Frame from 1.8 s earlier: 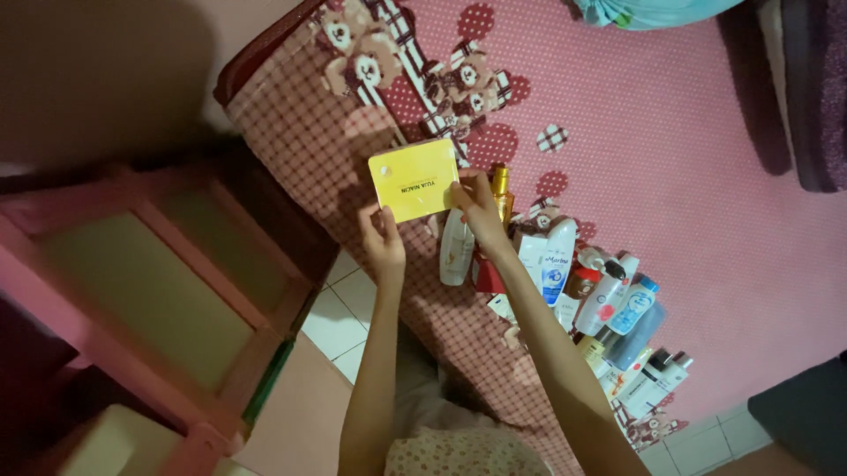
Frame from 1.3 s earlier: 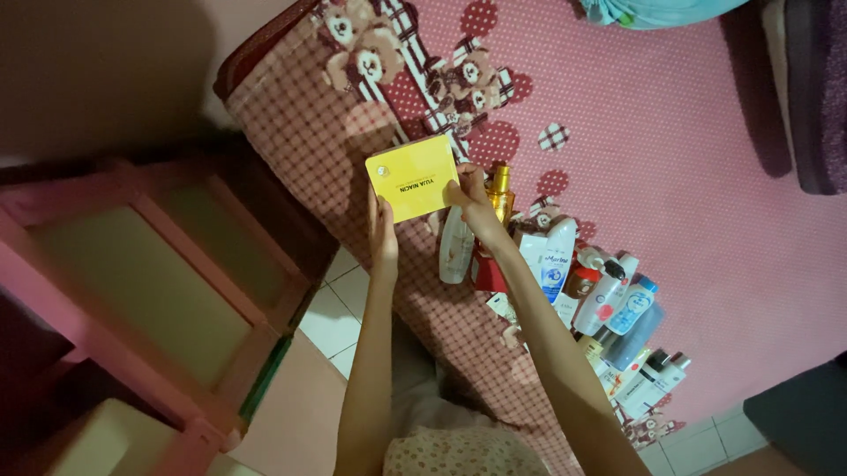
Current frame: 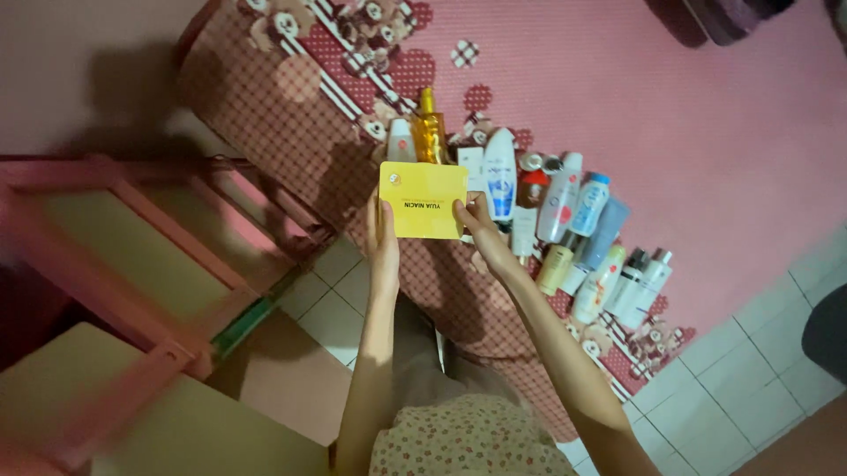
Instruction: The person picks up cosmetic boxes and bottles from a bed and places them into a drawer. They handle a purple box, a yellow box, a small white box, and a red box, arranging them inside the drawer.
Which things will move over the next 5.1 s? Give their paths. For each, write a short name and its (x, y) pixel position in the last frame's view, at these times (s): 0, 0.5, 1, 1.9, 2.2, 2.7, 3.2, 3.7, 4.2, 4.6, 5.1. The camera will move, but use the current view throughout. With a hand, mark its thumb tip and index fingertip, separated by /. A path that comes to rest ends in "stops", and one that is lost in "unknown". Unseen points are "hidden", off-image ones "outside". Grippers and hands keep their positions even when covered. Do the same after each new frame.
yellow Yuja Niacin box: (423, 200) (491, 293) (519, 391) outside outside outside outside outside outside outside outside
left hand: (387, 195)/(377, 183) (464, 301)/(449, 266) (483, 393)/(472, 357) outside outside outside outside outside outside outside outside
right hand: (454, 200)/(458, 207) (520, 287)/(519, 283) (550, 394)/(546, 377) outside outside outside outside outside outside outside outside/(228, 473)

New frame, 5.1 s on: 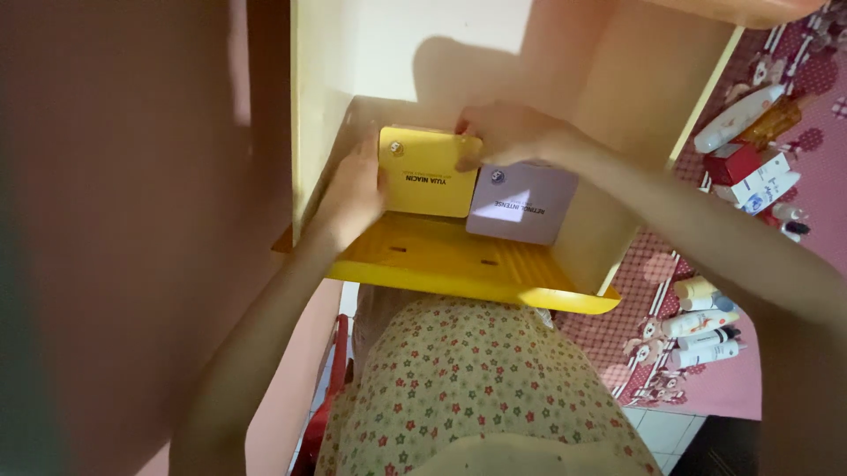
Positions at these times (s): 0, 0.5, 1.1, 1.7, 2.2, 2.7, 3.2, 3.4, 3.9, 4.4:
yellow Yuja Niacin box: (429, 172) (429, 172) (435, 173) (441, 175) (443, 175) stops
left hand: (379, 175)/(382, 139) (383, 178)/(380, 147) (402, 180)/(392, 144) (409, 183)/(395, 125) (428, 174)/(404, 113) (446, 177)/(437, 117) (478, 214)/(472, 150) (489, 231)/(489, 168) (545, 260)/(562, 197) (642, 314)/(673, 260)
right hand: (453, 168)/(458, 137) (470, 153)/(470, 139) (479, 148)/(471, 153) (481, 142)/(462, 137) (483, 147)/(479, 141) (492, 173)/(488, 130) (516, 216)/(520, 157) (522, 233)/(532, 177) (563, 262)/(591, 207) (676, 319)/(717, 274)

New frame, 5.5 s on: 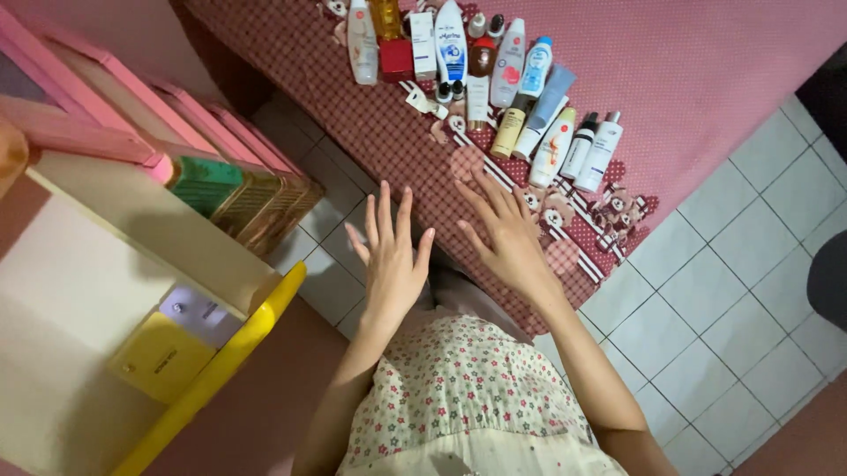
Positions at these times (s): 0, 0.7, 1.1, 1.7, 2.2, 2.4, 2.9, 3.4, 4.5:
small white box with silver end: (422, 45) (422, 45) (422, 45) (422, 45) (425, 44) (424, 44) (428, 40) (429, 49) (437, 59)
left hand: (431, 230)/(410, 192) (417, 110)/(394, 76) (396, 37)/(385, 14) (405, 30)/(405, 20) (416, 40)/(415, 29) (418, 36)/(415, 25) (423, 49)/(414, 23) (423, 63)/(429, 34) (443, 66)/(422, 42)
right hand: (459, 227)/(456, 187) (464, 134)/(461, 94) (449, 47)/(445, 18) (438, 41)/(436, 31) (436, 47)/(436, 40) (437, 46)/(437, 39) (441, 44)/(442, 41) (444, 53)/(446, 48) (453, 79)/(452, 70)

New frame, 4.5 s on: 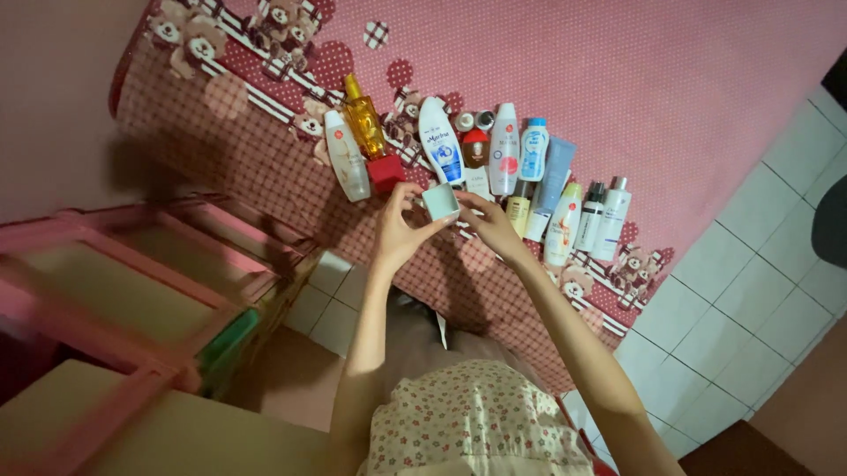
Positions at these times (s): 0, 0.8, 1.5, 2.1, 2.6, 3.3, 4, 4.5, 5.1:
small white box with silver end: (441, 205) (447, 298) (426, 410) outside outside outside outside outside outside
left hand: (450, 220)/(421, 191) (465, 305)/(423, 279) (423, 433)/(397, 397) outside outside outside outside outside outside
right hand: (457, 207)/(452, 191) (459, 335)/(457, 292) (455, 419)/(429, 388) outside outside outside outside outside outside

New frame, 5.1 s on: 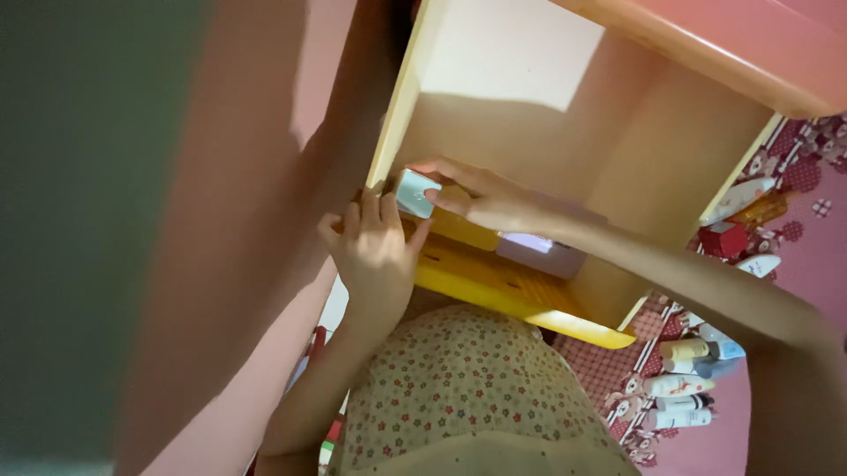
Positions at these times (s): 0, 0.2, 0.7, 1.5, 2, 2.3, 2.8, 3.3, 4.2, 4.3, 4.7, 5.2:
small white box with silver end: (416, 193) (426, 187) (437, 163) (426, 157) (420, 169) (419, 177) (424, 181) (432, 179) (441, 181) (438, 182) (438, 181) (431, 195)
left hand: (433, 231)/(390, 214) (445, 221)/(399, 193) (454, 194)/(410, 160) (428, 192)/(428, 160) (388, 181)/(411, 149) (382, 181)/(405, 149) (403, 182)/(413, 156) (407, 186)/(419, 169) (423, 194)/(433, 160) (395, 203)/(427, 166) (406, 199)/(431, 162) (391, 220)/(413, 194)
right hand: (424, 195)/(409, 171) (430, 186)/(418, 163) (448, 159)/(432, 133) (436, 168)/(418, 135) (425, 146)/(413, 144) (437, 140)/(420, 146) (436, 154)/(428, 166) (445, 148)/(440, 163) (462, 211)/(442, 151) (481, 182)/(438, 151) (444, 210)/(437, 157) (459, 177)/(427, 172)

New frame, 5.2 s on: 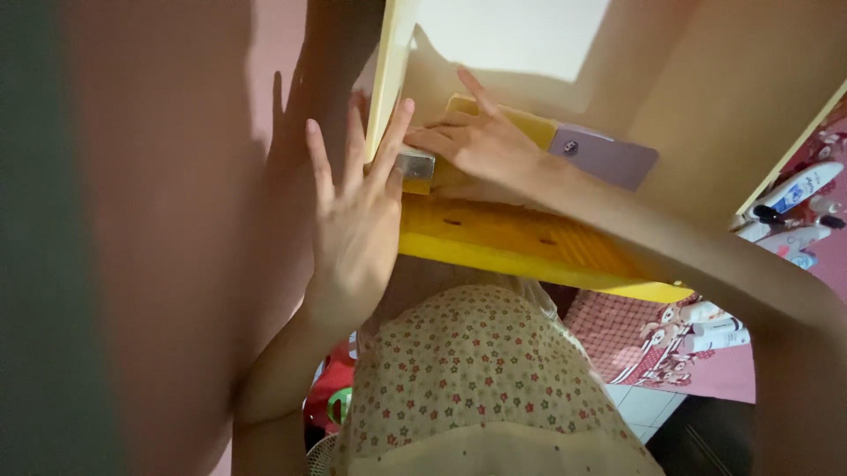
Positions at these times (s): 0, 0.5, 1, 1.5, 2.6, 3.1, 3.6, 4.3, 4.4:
left hand: (367, 208)/(390, 173) (371, 198)/(389, 170) (403, 189)/(399, 163) (388, 199)/(395, 176) (400, 192)/(342, 83) (412, 190)/(347, 92) (418, 182)/(342, 95) (483, 150)/(509, 111) (466, 169)/(501, 124)
right hand: (447, 136)/(406, 138) (423, 135)/(432, 150) (430, 123)/(437, 129) (428, 128)/(435, 137) (417, 139)/(427, 136) (424, 144)/(452, 142) (415, 146)/(393, 136) (593, 146)/(559, 121) (613, 170)/(567, 139)

